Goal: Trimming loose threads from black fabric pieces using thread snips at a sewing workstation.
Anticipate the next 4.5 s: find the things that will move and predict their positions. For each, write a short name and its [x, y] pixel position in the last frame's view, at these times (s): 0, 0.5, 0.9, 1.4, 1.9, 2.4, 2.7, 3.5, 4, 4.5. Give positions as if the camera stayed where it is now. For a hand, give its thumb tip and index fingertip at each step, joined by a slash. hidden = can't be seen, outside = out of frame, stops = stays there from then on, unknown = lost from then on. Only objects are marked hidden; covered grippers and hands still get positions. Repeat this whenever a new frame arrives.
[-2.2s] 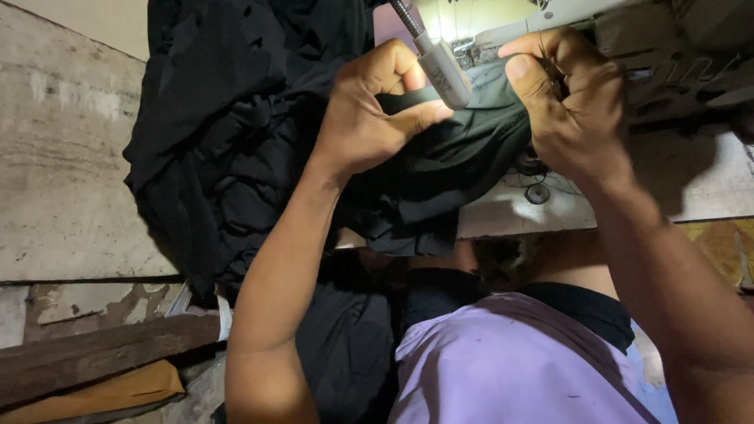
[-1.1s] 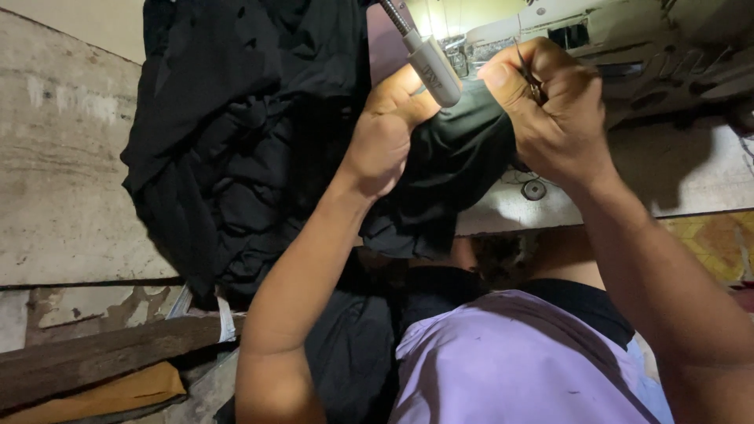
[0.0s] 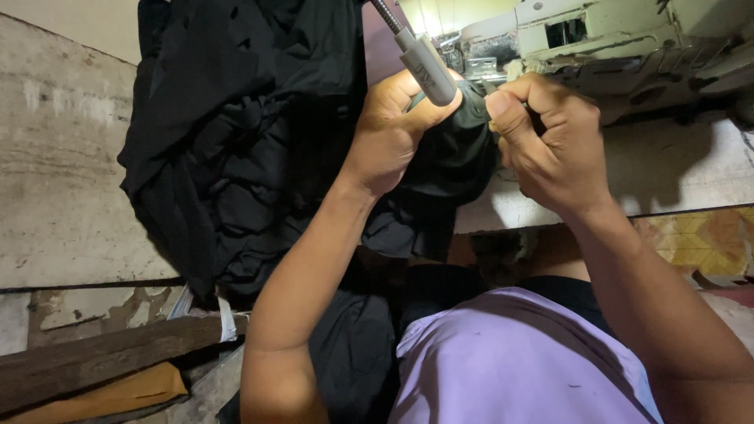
black fabric garment piece: [431, 173] [431, 173] [432, 179] [435, 173] [432, 175] [432, 176] [431, 184] [426, 188] [428, 226] [439, 225]
thread snips: [500, 125] [498, 125] [519, 92] [522, 95] [511, 86] [551, 74] [539, 95] [529, 148] [553, 158] [536, 165]
left hand: [455, 93]/[462, 97] [457, 94]/[463, 98] [469, 106]/[469, 102] [450, 103]/[456, 105] [464, 104]/[464, 108] [461, 110]/[423, 127] [462, 121]/[429, 137] [455, 111]/[396, 134] [478, 165]/[480, 160] [484, 139]/[487, 150]
right hand: [492, 93]/[499, 127] [494, 91]/[496, 124] [537, 79]/[536, 121] [480, 86]/[488, 94] [495, 83]/[526, 103] [523, 40]/[519, 64] [506, 66]/[505, 73] [517, 157]/[502, 132] [514, 153]/[509, 158] [500, 146]/[484, 150]

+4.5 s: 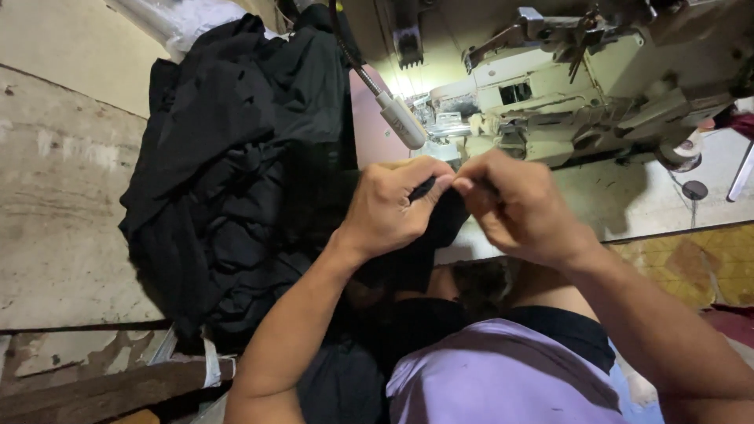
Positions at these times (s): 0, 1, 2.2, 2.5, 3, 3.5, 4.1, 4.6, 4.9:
black fabric garment piece: [418, 247] [407, 207] [409, 206] [407, 206] [406, 210] stops
thread snips: [495, 196] [491, 134] [480, 128] [479, 143] [468, 155] [468, 154] [493, 152] [472, 156] [470, 152]
left hand: [451, 175]/[454, 184] [405, 132]/[406, 142] [432, 151]/[426, 145] [433, 146]/[426, 143] [432, 147]/[431, 141] stops
right hand: [465, 181]/[453, 184] [451, 131]/[454, 144] [451, 121]/[466, 144] [459, 152]/[459, 157] [446, 161]/[453, 152] [444, 159]/[452, 147] [456, 152]/[461, 137] [449, 154]/[452, 149] [448, 153]/[451, 145]

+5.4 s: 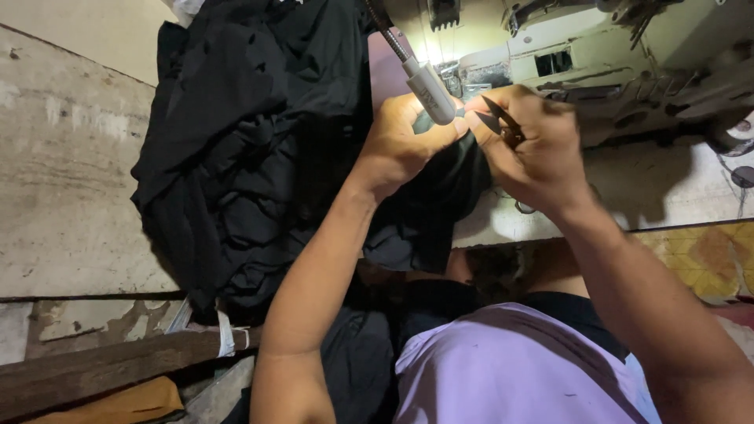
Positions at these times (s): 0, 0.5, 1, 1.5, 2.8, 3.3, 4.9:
thread snips: [504, 125] [542, 104] [570, 97] [512, 137] [527, 130] [509, 119] [538, 106]
left hand: [464, 124]/[464, 117] [456, 128]/[452, 130] [462, 132]/[463, 139] [472, 114]/[474, 110] [451, 109]/[470, 113] [461, 121]/[468, 119] [451, 144]/[411, 146]
right hand: [478, 120]/[484, 119] [518, 85]/[516, 74] [538, 90]/[537, 100] [466, 141]/[471, 119] [504, 133]/[509, 126] [489, 110]/[513, 134] [518, 115]/[508, 113]

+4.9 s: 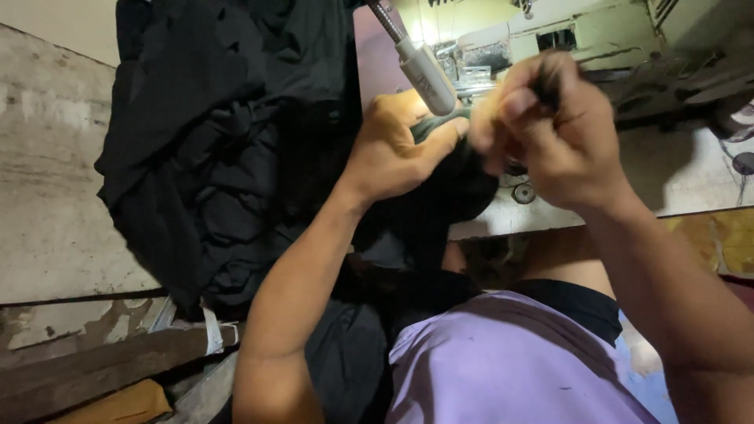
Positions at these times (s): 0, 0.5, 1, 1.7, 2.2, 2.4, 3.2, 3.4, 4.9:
black fabric garment piece: [430, 198] [420, 189] [432, 174] [433, 177] [430, 179] [430, 178] [435, 170] [434, 172] [430, 181]
thread snips: [547, 92] [514, 131] [545, 85] [538, 90] [533, 84] [531, 88] [539, 102] [518, 120] [509, 118]
left hand: [448, 133]/[405, 136] [433, 106]/[412, 130] [441, 113]/[449, 91] [461, 111]/[462, 92] [461, 112]/[449, 99] [462, 102]/[464, 90] [458, 85]/[464, 84] [459, 88]/[467, 86] [467, 103]/[469, 89]
right hand: [525, 102]/[513, 100] [467, 125]/[467, 134] [492, 89]/[496, 94] [482, 93]/[487, 99] [487, 89]/[495, 96] [484, 92]/[487, 94] [515, 107]/[506, 100] [509, 121]/[482, 107] [480, 108]/[489, 126]

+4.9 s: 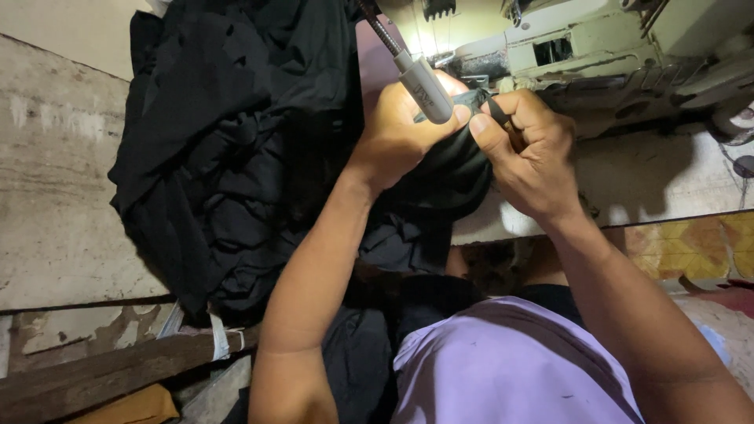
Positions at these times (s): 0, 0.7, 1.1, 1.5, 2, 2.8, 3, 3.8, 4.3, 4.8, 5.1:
thread snips: [505, 125] [505, 121] [510, 122] [525, 123] [643, 148] [545, 125] [528, 130] [506, 127] [509, 126] [509, 125] [511, 119]
left hand: [464, 111]/[466, 98] [465, 113]/[465, 95] [466, 115]/[466, 98] [463, 117]/[467, 102] [464, 115]/[466, 107] [463, 117]/[467, 107] [464, 117]/[467, 104] [464, 118]/[468, 106] [464, 118]/[467, 107] [466, 118]/[467, 109] [470, 121]/[464, 129]
right hand: [478, 116]/[487, 133] [479, 117]/[489, 131] [484, 117]/[495, 135] [503, 122]/[509, 134] [618, 141]/[598, 158] [526, 132]/[523, 126] [503, 135]/[505, 117] [481, 132]/[489, 121] [484, 130]/[496, 130] [482, 126]/[495, 129] [484, 122]/[498, 126]

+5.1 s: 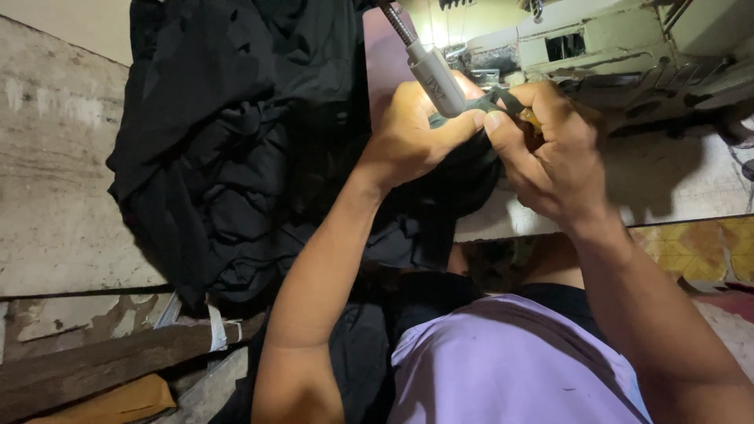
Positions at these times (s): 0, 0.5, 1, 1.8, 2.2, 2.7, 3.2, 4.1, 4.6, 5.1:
black fabric garment piece: [436, 192] [439, 193] [435, 181] [446, 189] [454, 176] stops
thread snips: [521, 115] [569, 105] [539, 100] [548, 131] [587, 90] [526, 120] [537, 109] [522, 115] [520, 117] [537, 111]
left hand: [480, 116]/[473, 123] [484, 117]/[463, 128] [457, 102]/[466, 87] [470, 87]/[473, 83] [472, 86]/[479, 85] [473, 92]/[488, 87] [475, 94]/[488, 88] [467, 91]/[477, 94] [469, 93]/[478, 95] [475, 100]/[477, 102]
right hand: [494, 117]/[508, 122] [529, 109]/[531, 80] [492, 124]/[498, 119] [510, 113]/[503, 117] [560, 55]/[568, 76] [502, 114]/[511, 123] [509, 99]/[525, 121] [495, 105]/[511, 123] [493, 107]/[508, 127] [509, 104]/[524, 126]

